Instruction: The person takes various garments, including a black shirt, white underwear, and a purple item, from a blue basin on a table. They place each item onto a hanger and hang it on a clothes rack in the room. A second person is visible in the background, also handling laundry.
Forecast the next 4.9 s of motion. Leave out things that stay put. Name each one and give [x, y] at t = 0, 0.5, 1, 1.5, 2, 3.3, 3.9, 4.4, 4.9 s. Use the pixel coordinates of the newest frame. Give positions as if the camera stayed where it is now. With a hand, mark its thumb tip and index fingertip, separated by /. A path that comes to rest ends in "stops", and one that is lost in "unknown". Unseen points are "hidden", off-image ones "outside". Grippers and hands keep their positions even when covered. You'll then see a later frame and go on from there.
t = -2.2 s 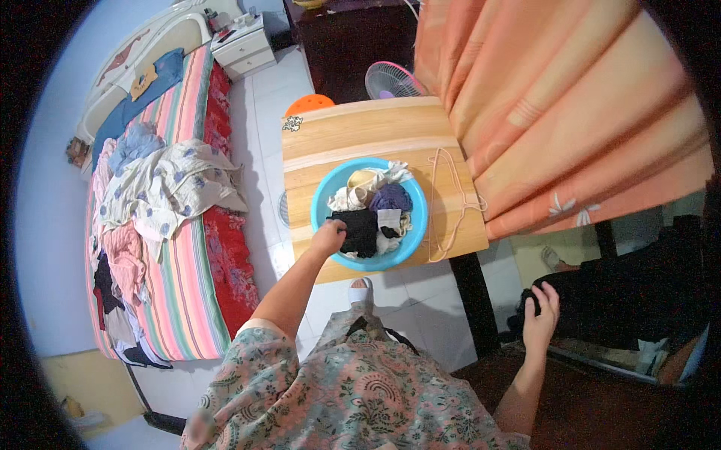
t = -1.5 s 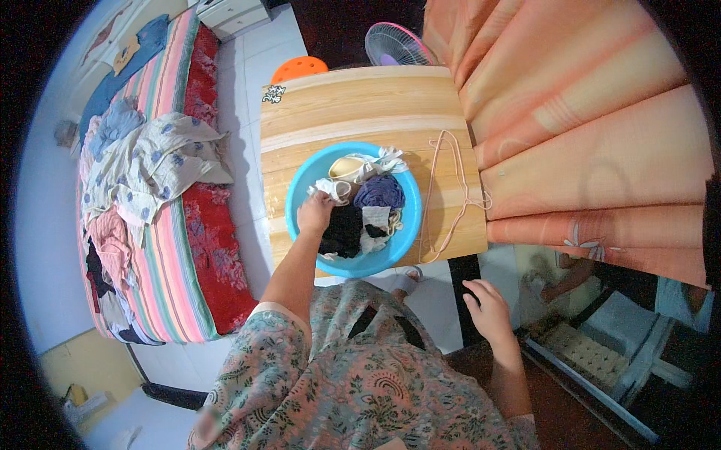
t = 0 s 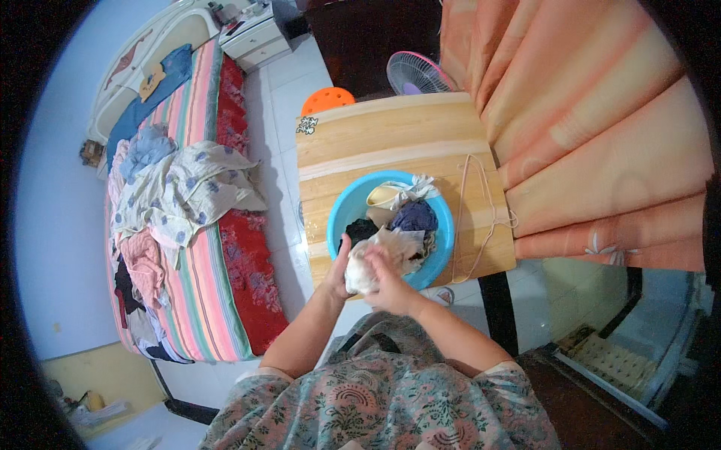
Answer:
cream underwear: [377, 256] [383, 264] [389, 251] [389, 250] [388, 249] [404, 249] [397, 251] [368, 235] [322, 242]
pink wire hanger: [482, 218] [482, 218] [482, 218] [482, 218] [482, 218] [471, 228] [470, 238] [451, 229] [470, 205]
left hand: [345, 234]/[381, 240] [375, 248]/[394, 246] [378, 239]/[386, 234] [394, 245]/[390, 243] [364, 237]/[368, 239] [384, 251]/[379, 248] [372, 248]/[364, 243] [328, 215]/[335, 212] [311, 169]/[314, 153]
right hand: [362, 292]/[363, 260] [390, 257]/[390, 235] [402, 236]/[397, 237] [400, 235]/[395, 236] [427, 255]/[442, 235] [489, 247]/[486, 248] [496, 282]/[491, 280] [504, 287]/[496, 287] [537, 286]/[529, 290]

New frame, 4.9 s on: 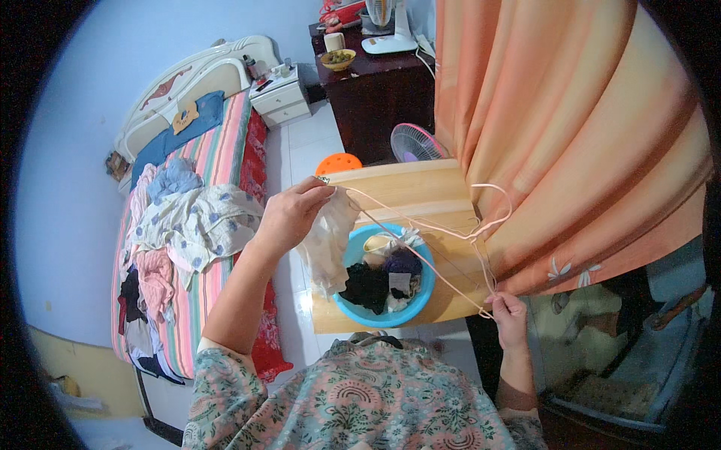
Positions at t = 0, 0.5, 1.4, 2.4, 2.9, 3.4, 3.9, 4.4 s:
cream underwear: [326, 245] [368, 239] [386, 278] [373, 269] [382, 272] [388, 289] [379, 270] [399, 284]
pink wire hanger: [439, 242] [479, 236] [455, 283] [437, 269] [434, 264] [441, 231] [492, 183] [406, 230]
left hand: [324, 198]/[327, 189] [392, 256]/[399, 248] [387, 286]/[390, 279] [351, 225]/[354, 240] [358, 249]/[339, 225] [392, 235]/[392, 227] [384, 214]/[388, 204] [319, 262]/[336, 247]
right hand: [494, 299]/[488, 303] [517, 293]/[508, 299] [491, 331]/[484, 335] [487, 308]/[479, 316] [489, 309]/[481, 313] [515, 253]/[524, 249] [394, 276]/[394, 268] [481, 243]/[473, 245]

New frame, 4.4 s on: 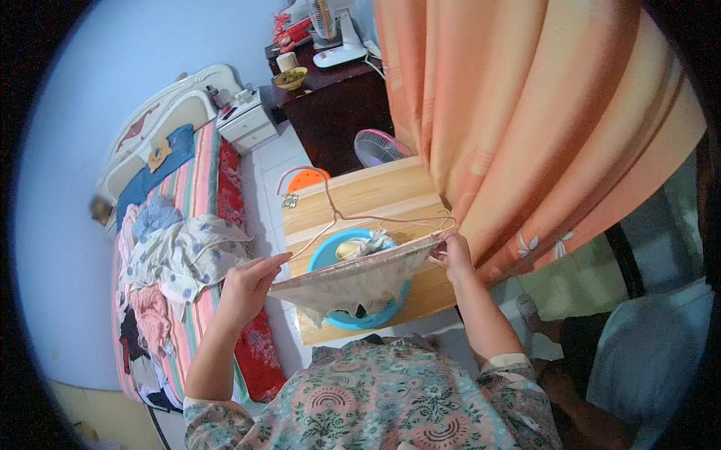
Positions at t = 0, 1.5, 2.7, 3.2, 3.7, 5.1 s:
cream underwear: [358, 283] [523, 349] hidden hidden hidden hidden
pink wire hanger: [355, 231] [556, 311] hidden hidden hidden hidden
bundle of purple and beige garments: [378, 263] [378, 263] [369, 268] [315, 281] [301, 296] [340, 291]
white underwear: [377, 304] [377, 304] [377, 304] [376, 305] [377, 298] [336, 292]
white padded bra: [363, 246] [363, 246] [363, 246] [332, 240] [313, 244] [352, 254]
left hand: [275, 272]/[287, 255] [497, 326]/[508, 317] [358, 270]/[356, 260] [304, 284]/[300, 271] [296, 292]/[288, 275] [333, 292]/[334, 290]
right hand: [441, 232]/[434, 235] [597, 333]/[601, 320] [492, 352]/[492, 349] [378, 310]/[376, 303] [387, 292]/[384, 295] [345, 293]/[346, 290]

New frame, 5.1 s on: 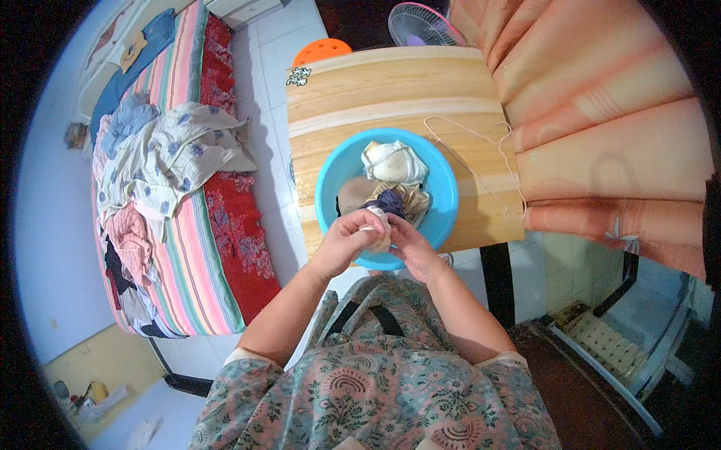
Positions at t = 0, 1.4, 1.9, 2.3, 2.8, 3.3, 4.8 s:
white underwear: [377, 228] [410, 232] [402, 215] [415, 202] [428, 198] [387, 160] [399, 146]
left hand: [378, 234]/[380, 231] [384, 218]/[403, 214] [391, 187]/[398, 196] [410, 192]/[404, 199] [398, 219]/[393, 210] [322, 162]/[342, 152] [316, 156]/[325, 147]
right hand: [390, 228]/[383, 215] [436, 205]/[423, 192] [427, 196]/[411, 198] [419, 184]/[406, 185] [465, 151]/[456, 136] [472, 120]/[467, 96] [466, 95]/[459, 99]

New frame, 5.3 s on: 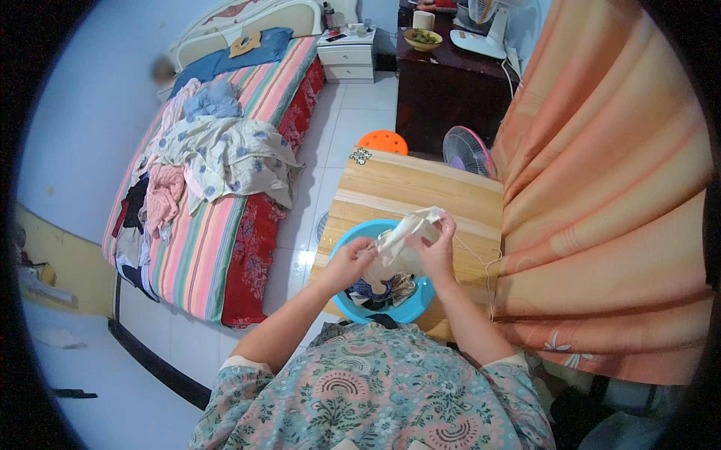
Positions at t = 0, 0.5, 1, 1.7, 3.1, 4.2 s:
pink wire hanger: [477, 264] [477, 264] [477, 264] [477, 264] [468, 262] [498, 277]
white underwear: [402, 240] [387, 252] [384, 255] [388, 247] [436, 255] [470, 233]
left hand: [375, 251]/[376, 250] [360, 250]/[355, 244] [332, 233]/[338, 234] [407, 244]/[400, 224] [453, 280]/[443, 263] [399, 264]/[404, 239]
right hand: [415, 231]/[439, 213] [422, 252]/[421, 230] [438, 250]/[431, 245] [448, 279]/[446, 277] [497, 267]/[486, 255] [508, 295]/[509, 279]

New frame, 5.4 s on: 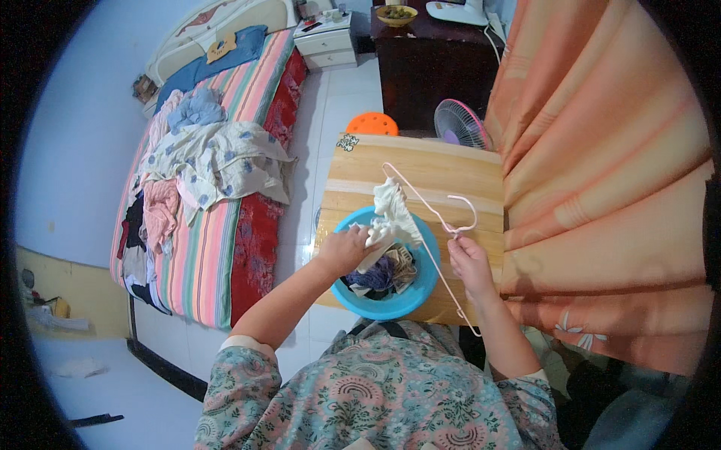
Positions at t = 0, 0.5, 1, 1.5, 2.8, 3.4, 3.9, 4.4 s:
pink wire hanger: [437, 238] [442, 237] [417, 222] [390, 234] [366, 216] [417, 175] [425, 232] [428, 308]
white underwear: [397, 210] [414, 205] [415, 209] [381, 216] [355, 199] [405, 155] [398, 230] hidden
white padded bra: [372, 242] [350, 249] [363, 262] [356, 247] [331, 255] [321, 242] [333, 240] [361, 211]
left hand: [375, 245]/[363, 234] [345, 220]/[357, 211] [340, 248]/[364, 223] [333, 239]/[351, 201] [304, 250]/[337, 216] [295, 234]/[289, 216] [283, 199]/[323, 190] [287, 196]/[326, 174]
right hand: [451, 242]/[443, 241] [454, 241]/[445, 241] [403, 255]/[411, 225] [389, 258]/[394, 227] [367, 228]/[367, 201] [418, 196]/[415, 174] [409, 211]/[415, 196] [413, 231]/[396, 227]

